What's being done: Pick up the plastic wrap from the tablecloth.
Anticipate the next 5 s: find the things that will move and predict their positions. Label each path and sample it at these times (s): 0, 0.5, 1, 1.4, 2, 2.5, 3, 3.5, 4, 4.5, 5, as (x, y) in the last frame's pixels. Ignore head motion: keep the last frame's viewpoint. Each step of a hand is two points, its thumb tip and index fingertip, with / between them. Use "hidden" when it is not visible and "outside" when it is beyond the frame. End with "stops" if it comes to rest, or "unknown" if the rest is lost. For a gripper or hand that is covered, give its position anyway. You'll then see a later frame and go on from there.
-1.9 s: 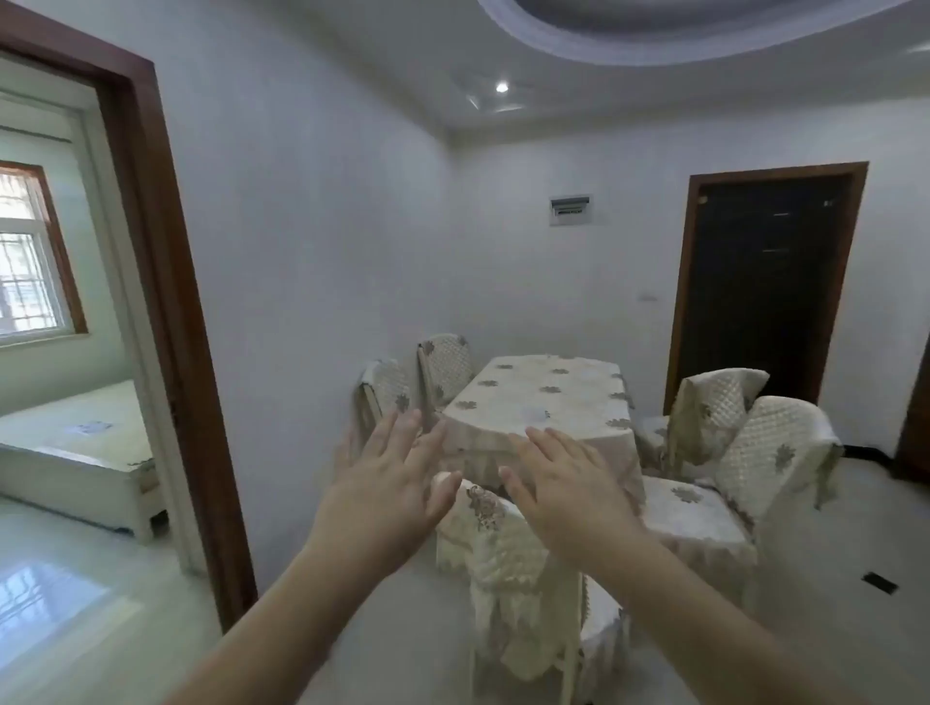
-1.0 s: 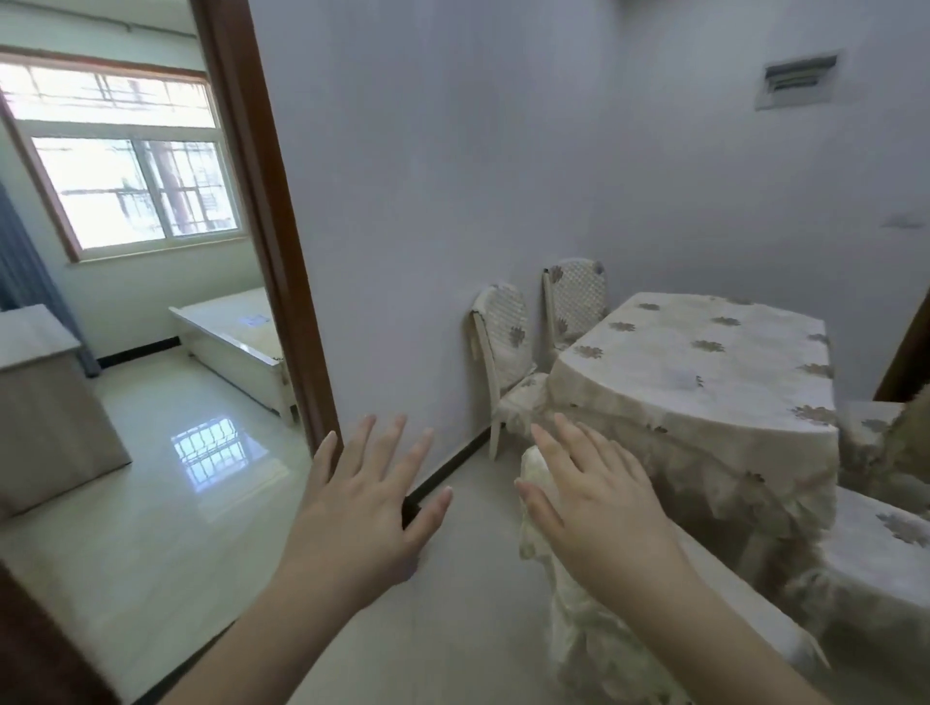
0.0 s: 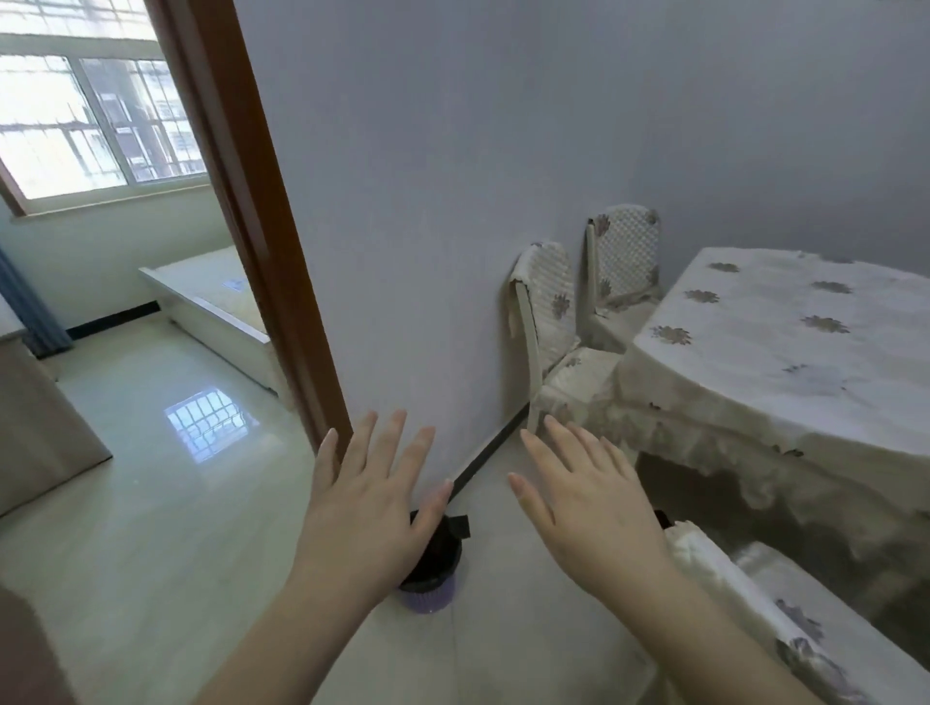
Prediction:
left hand: (439, 484)/(418, 441) (509, 365)/(494, 341) (502, 305)/(502, 298) (584, 295)/(594, 287) (725, 307)/(738, 302) (769, 339)/(790, 328) (790, 392)/(842, 374) (814, 402)/(828, 397) (813, 397)/(807, 394) (809, 379)/(803, 373) (807, 362)/(782, 369)
right hand: (519, 478)/(533, 454) (549, 360)/(560, 354) (535, 315)/(553, 316) (620, 298)/(644, 305) (747, 315)/(772, 325) (790, 329)/(816, 339) (824, 365)/(852, 376) (835, 376)/(855, 387) (839, 384)/(858, 393) (842, 386)/(855, 397) (833, 376)/(847, 388)

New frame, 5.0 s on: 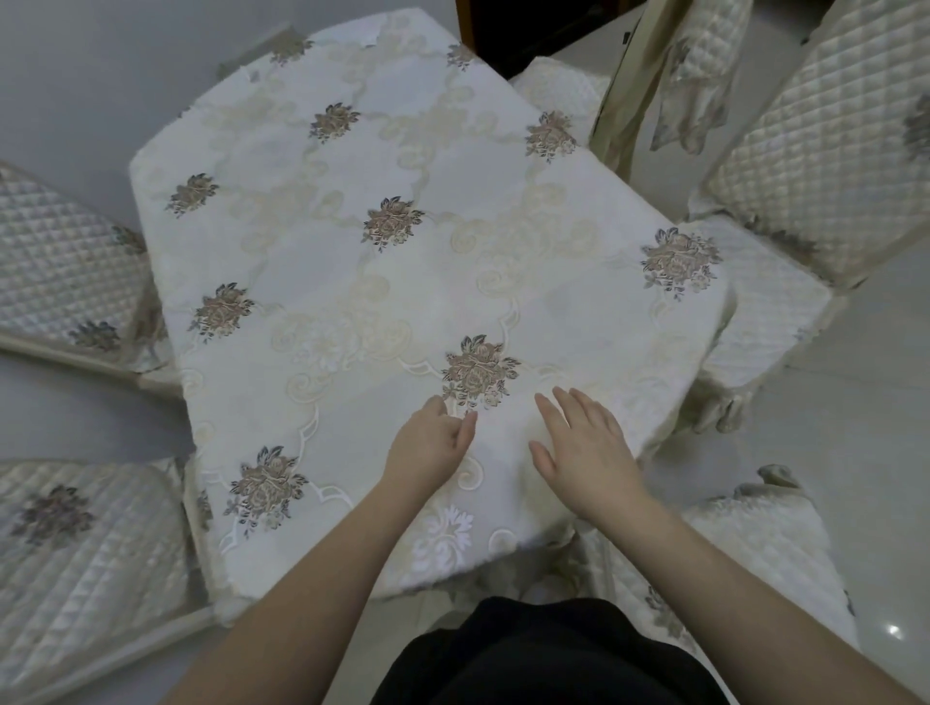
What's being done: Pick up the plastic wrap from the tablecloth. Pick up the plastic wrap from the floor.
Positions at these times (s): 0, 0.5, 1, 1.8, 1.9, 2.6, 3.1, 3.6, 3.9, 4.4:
crumpled clear plastic wrap: hidden (438, 415) (346, 527) outside outside hidden hidden hidden hidden hidden
left hand: (473, 412)/(456, 444) (436, 396)/(436, 423) (385, 472)/(371, 503) outside outside unknown
right hand: (537, 444)/(549, 413) (532, 465)/(554, 428) (491, 587)/(542, 540) outside outside unknown

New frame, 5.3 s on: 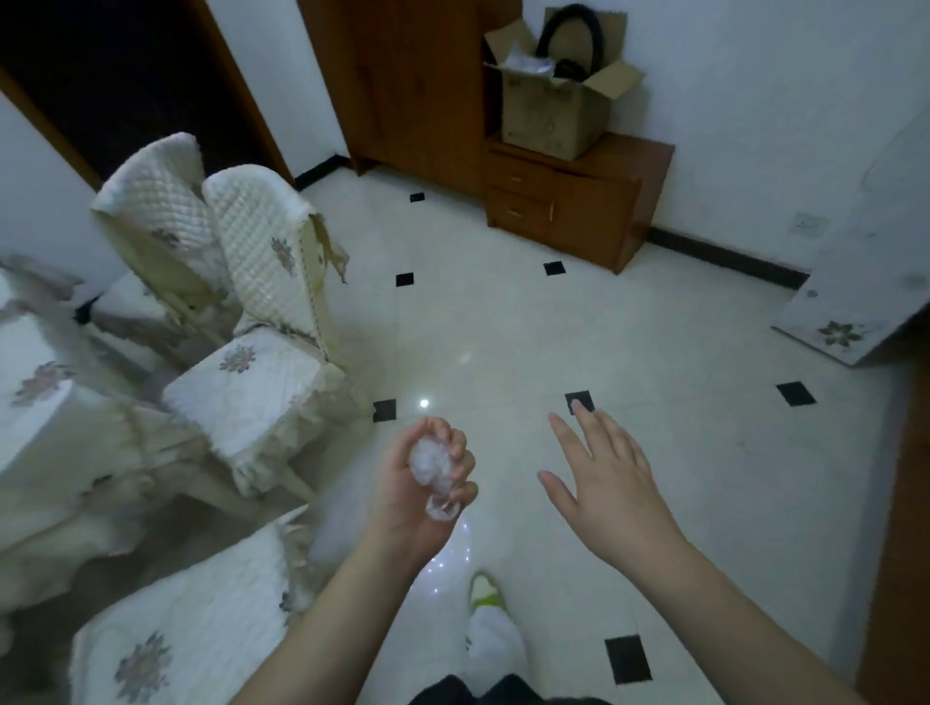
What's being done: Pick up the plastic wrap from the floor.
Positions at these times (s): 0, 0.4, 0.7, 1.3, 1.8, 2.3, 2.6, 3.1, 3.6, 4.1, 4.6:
crumpled clear plastic wrap: (432, 467) (358, 318) (374, 219) (430, 110) (360, 110) (311, 92) (298, 78) (252, 66) (180, 60) (143, 54) (93, 58)
left hand: (445, 421)/(448, 439) (358, 285)/(368, 299) (374, 189)/(382, 206) (432, 88)/(435, 104) (358, 91)/(362, 108) (304, 85)/(310, 82) (291, 73)/(296, 70) (244, 62)/(248, 58) (171, 56)/(175, 52) (133, 50)/(139, 48) (81, 50)/(87, 57)
right hand: (545, 469)/(558, 426) (470, 324)/(479, 305) (471, 247)/(481, 237) (477, 135)/(480, 130) (406, 116)/(404, 114) (348, 86)/(345, 88) (332, 73)/(329, 76) (283, 68)/(279, 77) (211, 69)/(203, 65) (170, 62)/(160, 59) (114, 67)/(101, 67)

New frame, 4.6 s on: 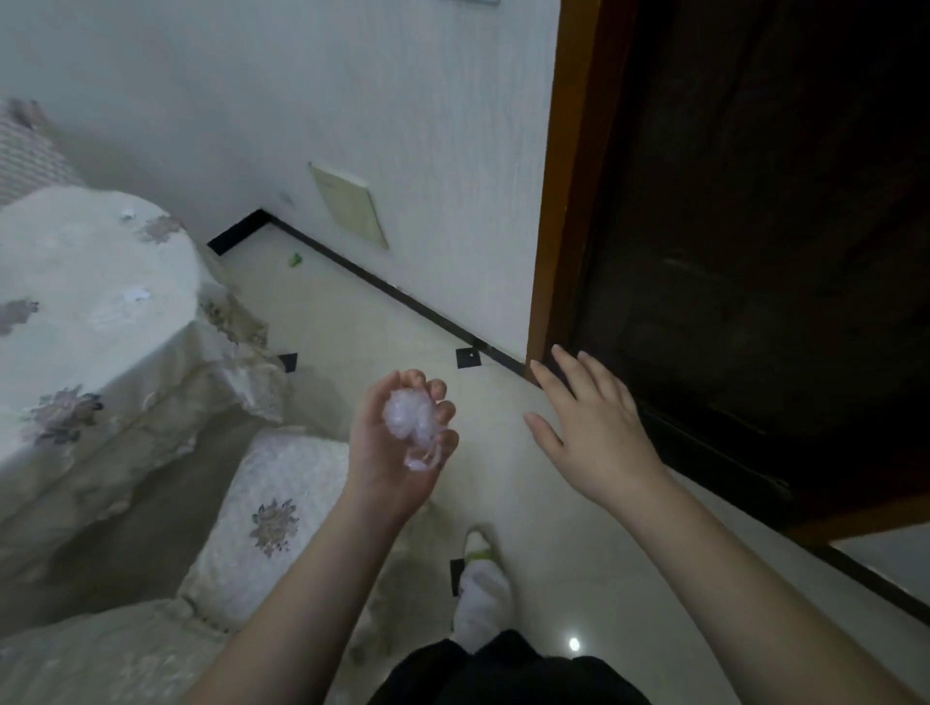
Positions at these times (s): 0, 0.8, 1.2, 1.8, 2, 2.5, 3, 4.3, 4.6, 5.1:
crumpled clear plastic wrap: (411, 420) (336, 250) (349, 226) (341, 324) (360, 354) (375, 406) (370, 412) (297, 266) (264, 274) (210, 235)
small white plastic sliver: hidden (436, 436) (436, 436) (436, 436) (436, 436) (436, 436) hidden hidden (319, 235) (290, 178)
left hand: (417, 375)/(425, 386) (331, 220)/(337, 236) (338, 202)/(346, 219) (326, 309)/(330, 314) (349, 340)/(352, 348) (363, 402)/(368, 393) (358, 410)/(362, 402) (282, 244)/(287, 255) (248, 247)/(253, 261) (192, 220)/(193, 212)
right hand: (529, 408)/(537, 356) (409, 239)/(410, 225) (401, 246)/(386, 232) (385, 344)/(365, 337) (404, 382)/(385, 375) (435, 436)/(419, 431) (439, 442)/(434, 439) (325, 261)/(337, 262) (303, 234)/(312, 234) (271, 175)/(285, 180)

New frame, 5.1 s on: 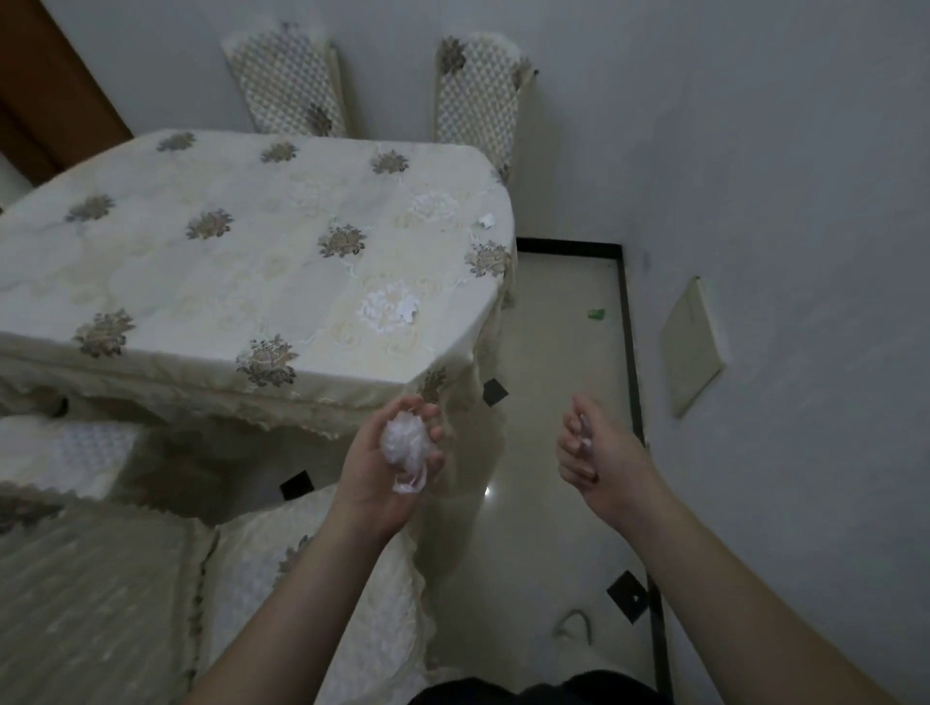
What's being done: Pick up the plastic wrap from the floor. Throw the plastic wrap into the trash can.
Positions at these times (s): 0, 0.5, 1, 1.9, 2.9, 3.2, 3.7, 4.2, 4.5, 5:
crumpled clear plastic wrap: (405, 445) (450, 355) (399, 307) hidden (438, 241) (444, 228) (498, 194) (548, 179) (564, 161) (562, 145)
small white plastic sliver: (584, 432) (612, 324) (519, 263) (498, 199) hidden hidden hidden hidden hidden hidden
flat white scrap: (405, 308) (405, 308) (405, 308) hidden (437, 238) (445, 224) (503, 189) (544, 164) (566, 150) (564, 139)
crumpled white scrap: (485, 221) (485, 221) (485, 221) (485, 221) (483, 218) (518, 197) (610, 212) (656, 208) (658, 189) (648, 173)
left hand: (415, 403)/(420, 403) (451, 311)/(450, 315) (406, 278)/(400, 279) (415, 299)/(402, 302) (447, 236)/(443, 239) (456, 222)/(451, 227) (508, 195)/(512, 191) (560, 158)/(556, 168) (569, 145)/(569, 155) (567, 131)/(567, 135)
right hand: (572, 395)/(576, 428) (597, 295)/(599, 314) (505, 230)/(508, 250) (483, 197)/(488, 205) (478, 218)/(485, 222) (505, 192)/(504, 190) (597, 193)/(592, 193) (648, 191)/(646, 190) (649, 175)/(647, 171) (642, 160)/(641, 161)

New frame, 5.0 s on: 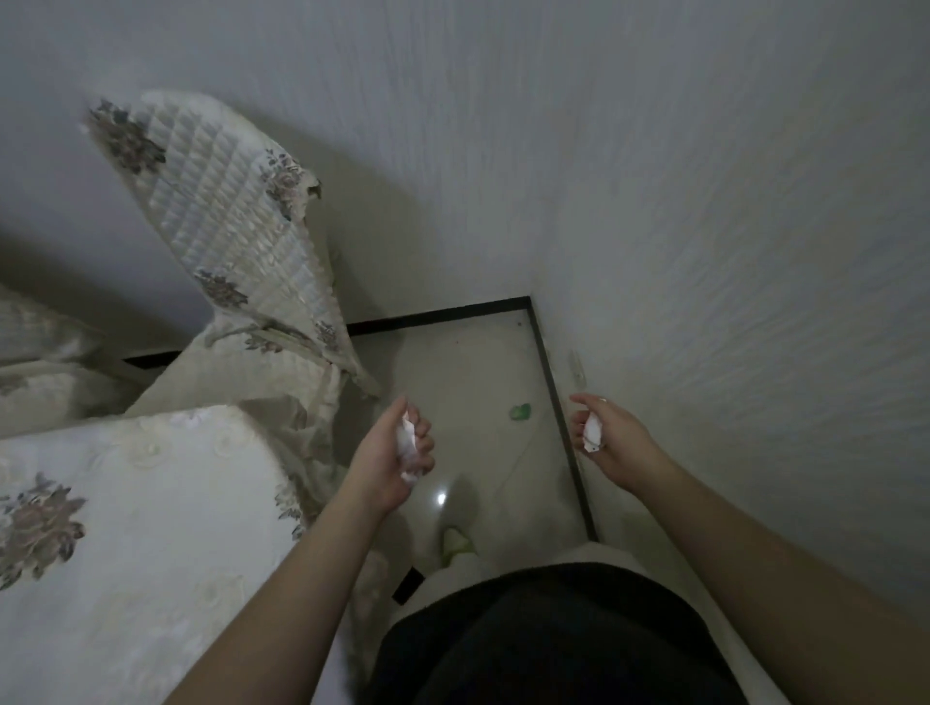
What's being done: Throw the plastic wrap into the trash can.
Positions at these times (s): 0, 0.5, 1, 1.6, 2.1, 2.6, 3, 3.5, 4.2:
crumpled clear plastic wrap: (408, 449) (432, 370) (470, 362) (472, 398) (453, 405) (465, 412) (456, 399) (402, 413) (137, 605)
flat white scrap: (410, 430) (429, 351) (469, 351) (471, 391) (452, 398) (463, 404) (453, 388) (398, 397) (113, 595)
crumpled white scrap: (591, 433) (569, 376) (544, 396) hidden hidden hidden hidden hidden hidden
left hand: (411, 395)/(413, 419) (429, 330)/(433, 347) (464, 338)/(470, 346) (468, 379)/(472, 388) (447, 387)/(452, 394) (458, 393)/(463, 400) (449, 374)/(453, 385) (390, 368)/(398, 390) (101, 535)/(115, 586)
right hand: (575, 400)/(572, 402) (554, 354)/(554, 355) (539, 369)/(533, 375) (512, 400)/(517, 389) (516, 418)/(517, 407) (522, 392)/(525, 404) (521, 355)/(518, 376) (494, 312)/(510, 322) (291, 390)/(323, 398)

